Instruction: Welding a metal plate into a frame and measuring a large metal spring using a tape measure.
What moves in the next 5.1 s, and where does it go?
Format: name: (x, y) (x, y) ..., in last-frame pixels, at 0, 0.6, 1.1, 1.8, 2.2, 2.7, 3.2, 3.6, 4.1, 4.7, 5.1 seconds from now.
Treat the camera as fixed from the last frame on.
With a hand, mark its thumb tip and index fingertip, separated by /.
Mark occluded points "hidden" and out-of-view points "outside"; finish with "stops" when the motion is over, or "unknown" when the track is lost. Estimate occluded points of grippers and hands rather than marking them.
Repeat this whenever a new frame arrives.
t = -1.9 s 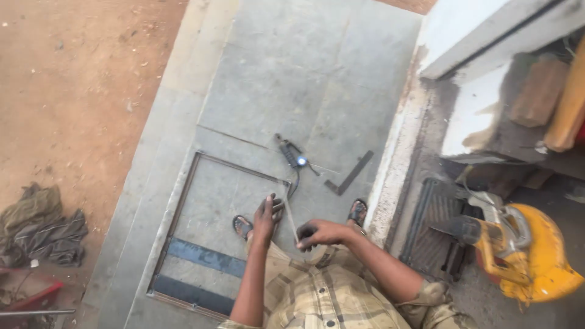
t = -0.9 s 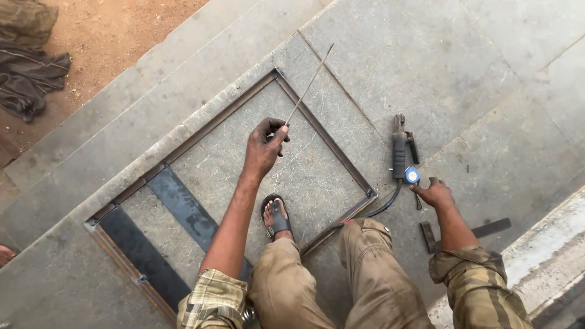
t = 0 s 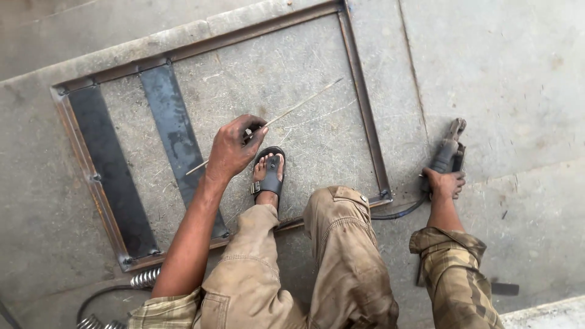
thin welding electrode rod: (265, 126) (258, 128) (246, 132) (233, 147) (235, 82) (161, 65) (148, 87) (153, 88) (161, 67) (150, 86) (155, 85)
welding electrode holder with cable: (448, 154) (421, 124) (360, 119) (335, 127) (325, 88) (240, 94) (215, 112) (216, 110) (228, 87) (216, 108) (218, 106)
left hand: (266, 131)/(263, 125) (259, 132)/(258, 126) (252, 135)/(248, 130) (239, 145)/(234, 141) (212, 135)/(203, 129) (223, 163)/(179, 163) stops
right hand: (424, 171)/(469, 175) (419, 168)/(414, 137) (375, 160)/(368, 124) (349, 146)/(351, 127) (336, 110)/(336, 106) (254, 114)/(260, 86) (236, 126)/(237, 101) (236, 125)/(237, 99) (238, 110)/(249, 89) (234, 122)/(236, 98) (235, 121)/(239, 98)

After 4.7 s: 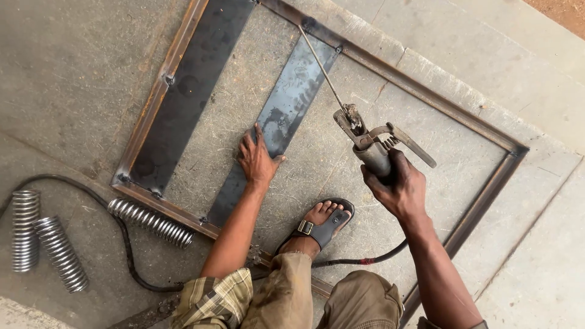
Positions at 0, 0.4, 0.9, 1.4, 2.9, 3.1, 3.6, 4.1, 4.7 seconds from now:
thin welding electrode rod: (322, 68) (325, 71) (325, 70) (324, 68) (337, 59) (349, 64) (332, 70) (324, 66) (324, 65)
welding electrode holder with cable: (370, 152) (372, 152) (372, 151) (370, 149) (385, 159) (395, 166) (376, 155) (369, 145) (369, 144)
right hand: (365, 170)/(385, 152) (365, 170)/(386, 154) (365, 171)/(386, 154) (365, 170)/(386, 149) (373, 176)/(395, 164) (381, 182)/(404, 170) (367, 174)/(387, 160) (361, 165)/(382, 148) (360, 164)/(380, 146)

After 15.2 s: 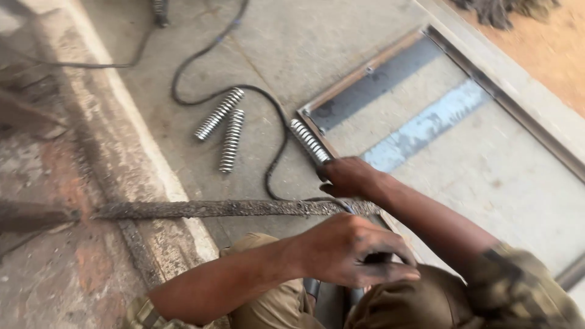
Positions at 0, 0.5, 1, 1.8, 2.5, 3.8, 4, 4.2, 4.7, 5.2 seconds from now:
large chrome coil spring: (311, 143) (311, 143) (311, 143) (311, 143) (311, 143) (304, 154) (294, 143) (298, 147) (309, 143) (337, 167)
left hand: (410, 283)/(409, 270) (378, 272)/(376, 262) (388, 289)/(386, 275) (438, 294)/(438, 273) (262, 231)/(257, 221) (269, 265)/(269, 259) (264, 245)/(264, 241) (263, 202)/(260, 194) (280, 215)/(277, 207) (318, 176)/(312, 174)
right hand: (324, 188)/(325, 178) (343, 178)/(338, 174) (318, 163)/(300, 155) (247, 232)/(259, 234) (356, 204)/(354, 166) (307, 166)/(313, 163) (308, 160)/(303, 152) (320, 174)/(314, 153) (338, 187)/(324, 153) (357, 209)/(349, 177)

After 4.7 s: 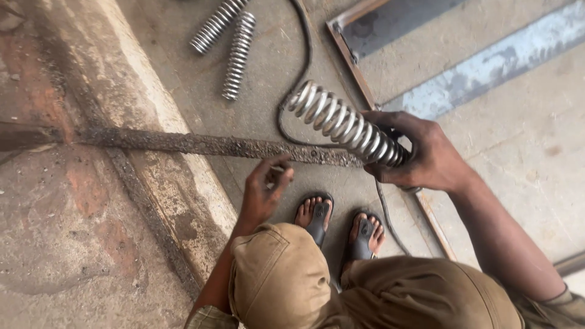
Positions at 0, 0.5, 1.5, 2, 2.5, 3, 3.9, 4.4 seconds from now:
large chrome coil spring: (349, 125) (384, 162) (447, 227) (453, 256) (454, 217) (459, 212) (485, 215) (485, 215)
blue and white tape measure: hidden hidden outside outside outside outside (452, 226) (449, 172)
left hand: (291, 174)/(288, 159) (349, 155)/(341, 139) (422, 201)/(411, 193) (439, 209)/(418, 207) (435, 180)/(416, 177) (421, 194)/(435, 181) (438, 231)/(432, 222) (421, 173)/(420, 168)
right hand: (373, 172)/(367, 117) (390, 198)/(392, 154) (455, 243)/(435, 245) outside outside outside (433, 233)/(424, 227) (481, 257)/(477, 255)

